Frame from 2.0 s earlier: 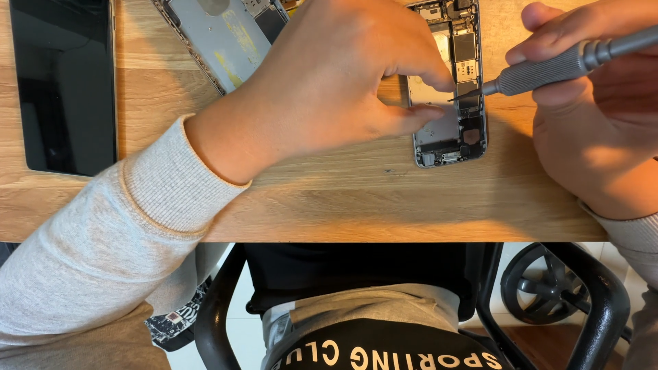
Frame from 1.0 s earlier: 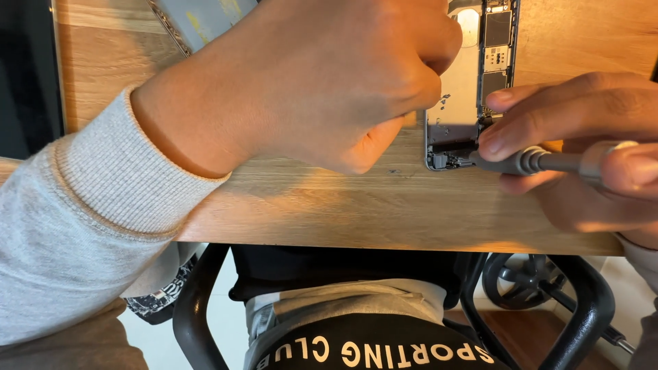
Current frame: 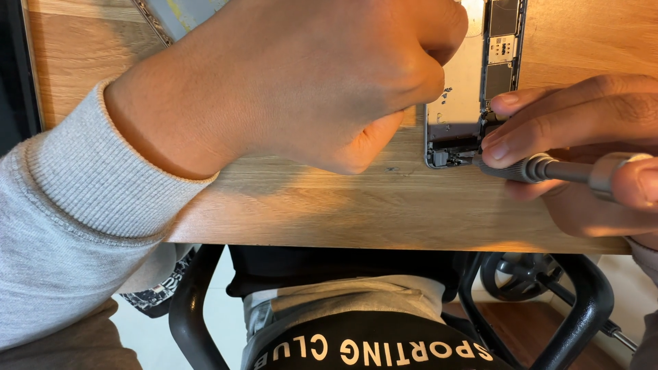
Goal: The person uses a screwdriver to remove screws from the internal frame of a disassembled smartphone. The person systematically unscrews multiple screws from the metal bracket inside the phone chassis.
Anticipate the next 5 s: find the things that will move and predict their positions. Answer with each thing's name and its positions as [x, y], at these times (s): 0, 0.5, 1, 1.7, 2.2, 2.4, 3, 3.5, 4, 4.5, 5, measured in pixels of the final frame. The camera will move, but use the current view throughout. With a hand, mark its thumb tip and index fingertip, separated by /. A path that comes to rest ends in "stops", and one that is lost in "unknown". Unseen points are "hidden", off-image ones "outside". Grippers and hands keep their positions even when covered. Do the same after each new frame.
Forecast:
gray precision screwdriver: [545, 169] [558, 170] [566, 166] [570, 168] [566, 171] [566, 173] [566, 188] [571, 177] [566, 184] [565, 200] [604, 143]
left hand: [377, 84]/[345, 91] [369, 86]/[343, 87] [359, 92]/[340, 90] [356, 95]/[337, 94] [360, 99]/[343, 97] [361, 97]/[344, 96] [350, 95]/[330, 92] [351, 97]/[331, 94] [348, 96]/[328, 94] [350, 93]/[328, 93] [355, 82]/[334, 85]
right hand: [586, 153]/[511, 162] [632, 152]/[524, 186] [549, 126]/[532, 168] [515, 133]/[530, 163] [516, 145]/[530, 165] [512, 143]/[531, 161] [576, 218]/[546, 179] [553, 185]/[575, 181] [567, 242]/[564, 178] [583, 229]/[526, 189] [569, 146]/[577, 119]

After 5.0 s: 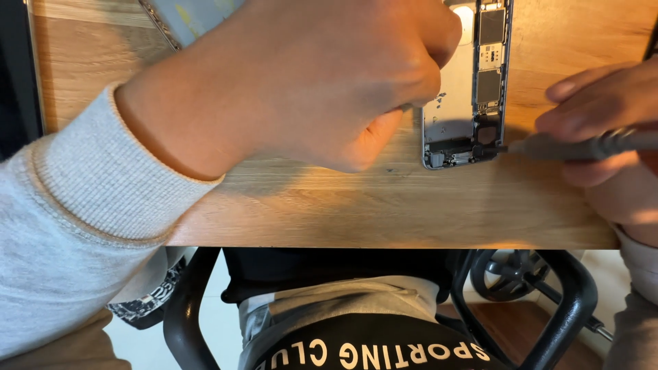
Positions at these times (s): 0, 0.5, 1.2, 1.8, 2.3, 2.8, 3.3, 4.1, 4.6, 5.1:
gray precision screwdriver: [586, 147] [555, 124] [574, 135] [580, 165] [578, 164] [575, 164] [575, 164] [586, 168] [584, 165] [581, 161]
left hand: [359, 90]/[340, 93] [362, 75]/[344, 93] [394, 90]/[369, 105] [456, 129]/[439, 146] [455, 126]/[439, 146] [456, 133]/[444, 146] [456, 126]/[436, 148] [404, 113]/[399, 120] unknown
right hand: [554, 150]/[561, 125] [540, 113]/[537, 112] [554, 112]/[556, 122] [568, 170]/[566, 160] [579, 169]/[560, 153] [573, 169]/[565, 149] [582, 181]/[568, 151] [578, 163]/[564, 153] [560, 155]/[556, 153] [556, 154]/[555, 147]

